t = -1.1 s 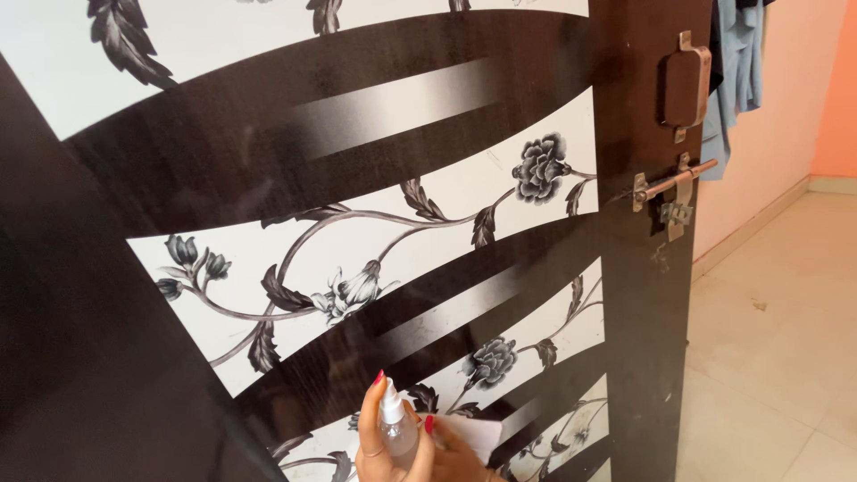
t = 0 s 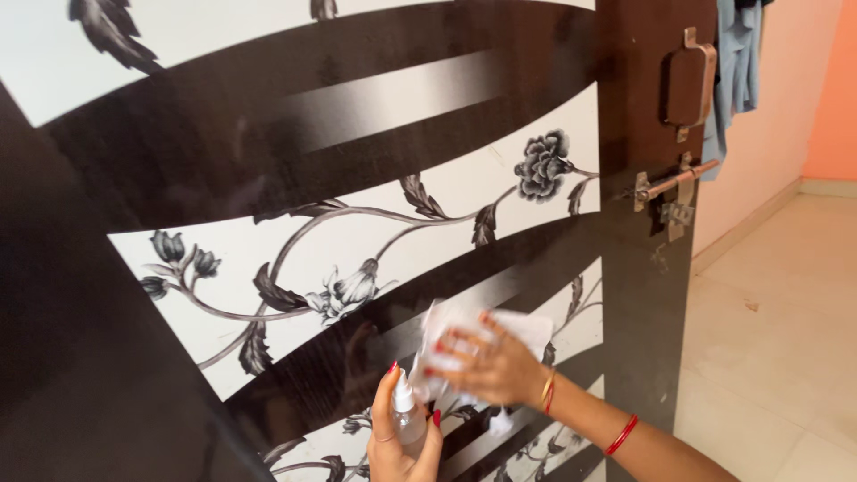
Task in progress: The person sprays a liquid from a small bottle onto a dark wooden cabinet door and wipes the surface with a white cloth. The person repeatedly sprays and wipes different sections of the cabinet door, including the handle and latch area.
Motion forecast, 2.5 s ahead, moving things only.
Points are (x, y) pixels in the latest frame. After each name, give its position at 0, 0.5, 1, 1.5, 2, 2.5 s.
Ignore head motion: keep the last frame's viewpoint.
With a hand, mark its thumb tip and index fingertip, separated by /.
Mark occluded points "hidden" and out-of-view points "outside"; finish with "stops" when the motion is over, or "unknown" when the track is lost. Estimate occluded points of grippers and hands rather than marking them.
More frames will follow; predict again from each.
small clear spray bottle: (408, 419) (283, 468) outside outside (456, 426) (459, 429)
white cloth: (479, 348) (377, 356) (180, 320) outside (559, 293) (533, 252)
left hand: (432, 420)/(390, 369) (334, 451)/(244, 426) outside outside (467, 433)/(445, 375) (476, 433)/(451, 378)
right hand: (449, 382)/(429, 365) (343, 418)/(305, 390) (147, 397)/(71, 357) outside (545, 306)/(557, 271) (503, 267)/(509, 229)

